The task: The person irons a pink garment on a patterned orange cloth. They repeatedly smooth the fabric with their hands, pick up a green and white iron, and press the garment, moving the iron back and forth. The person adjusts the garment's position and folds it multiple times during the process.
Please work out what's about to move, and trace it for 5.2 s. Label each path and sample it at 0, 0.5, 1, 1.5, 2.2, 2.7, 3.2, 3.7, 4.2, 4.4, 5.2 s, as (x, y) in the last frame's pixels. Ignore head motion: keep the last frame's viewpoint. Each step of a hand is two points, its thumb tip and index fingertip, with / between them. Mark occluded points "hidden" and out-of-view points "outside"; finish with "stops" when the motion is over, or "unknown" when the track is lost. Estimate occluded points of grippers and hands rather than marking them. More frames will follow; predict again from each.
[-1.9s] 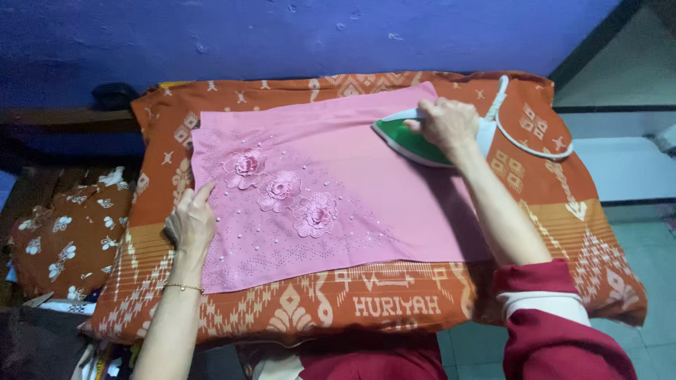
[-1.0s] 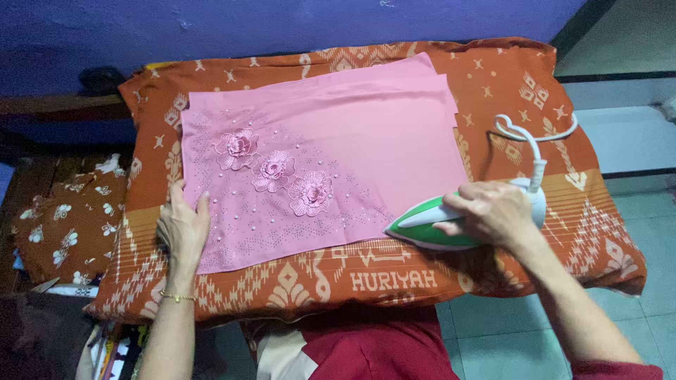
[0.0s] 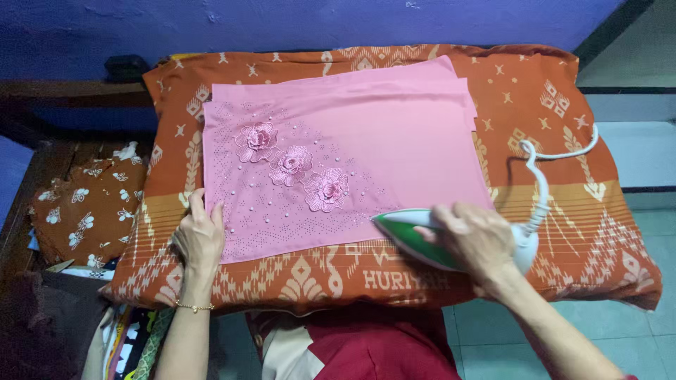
green and white iron: (456, 239) (468, 180) (358, 126) (449, 130) (548, 128) stops
pink embroidered garment: (346, 164) (345, 165) (347, 169) (344, 164) (352, 168) (355, 168) (368, 210) (368, 156) (351, 116) (358, 117) (368, 216)
left hand: (219, 202)/(201, 191) (232, 189)/(202, 167) (257, 167)/(234, 137) (261, 167)/(239, 136) (248, 180)/(219, 177) (248, 183)/(240, 169) (275, 305)/(283, 301) (232, 132)/(252, 135) (252, 186)/(249, 177) (241, 171)/(240, 169) (227, 340)/(232, 338)
right hand: (417, 229)/(448, 219) (432, 164)/(462, 158) (323, 115)/(346, 101) (421, 108)/(444, 104) (476, 140)/(496, 128) (474, 182)/(474, 178) (504, 272)/(507, 277) (510, 130)/(497, 126) (464, 161)/(464, 162) (497, 151)/(495, 153) (525, 282)/(521, 277)

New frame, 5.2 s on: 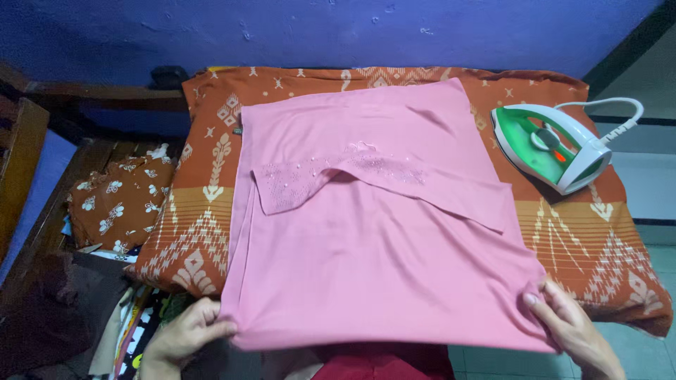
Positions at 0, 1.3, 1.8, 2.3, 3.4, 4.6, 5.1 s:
pink embroidered garment: (375, 222) (376, 229) (385, 223) (368, 202) (374, 200) (376, 207) (378, 209)
left hand: (231, 329)/(236, 328) (293, 252)/(296, 232) (271, 177)/(279, 169) (258, 72)/(264, 68) (264, 220)/(263, 211) (266, 113)/(253, 93) (404, 145)/(398, 119)
right hand: (529, 300)/(525, 295) (492, 244)/(492, 232) (509, 145)/(509, 140) (478, 78)/(480, 73) (496, 229)/(516, 229) (486, 126)/(488, 119) (459, 140)/(453, 139)

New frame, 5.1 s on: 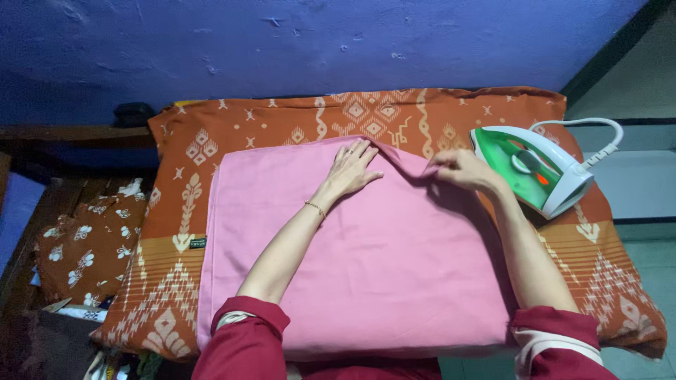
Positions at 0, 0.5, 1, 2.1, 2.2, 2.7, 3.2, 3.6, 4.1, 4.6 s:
green and white iron: (530, 168) (530, 168) (530, 168) (385, 212) (386, 192) (402, 178) (468, 215) (458, 151) (351, 156) (443, 160)
pink embroidered garment: (359, 245) (355, 245) (362, 246) (343, 246) (347, 246) (342, 243) (354, 246) (349, 248) stops
left hand: (381, 176)/(374, 149) (382, 172)/(381, 146) (381, 172)/(381, 143) (236, 182)/(219, 175) (236, 183)/(220, 175) (238, 178)/(222, 176) (237, 178)/(223, 176) (231, 177)/(214, 162) (228, 181)/(232, 173) (229, 181)/(234, 170)
right hand: (436, 170)/(431, 170) (444, 146)/(440, 139) (456, 149)/(465, 135) (355, 204)/(374, 192) (357, 180)/(378, 169) (372, 159)/(392, 151) (435, 197)/(463, 193) (426, 144)/(448, 130) (319, 147)/(336, 128) (410, 141)/(436, 135)

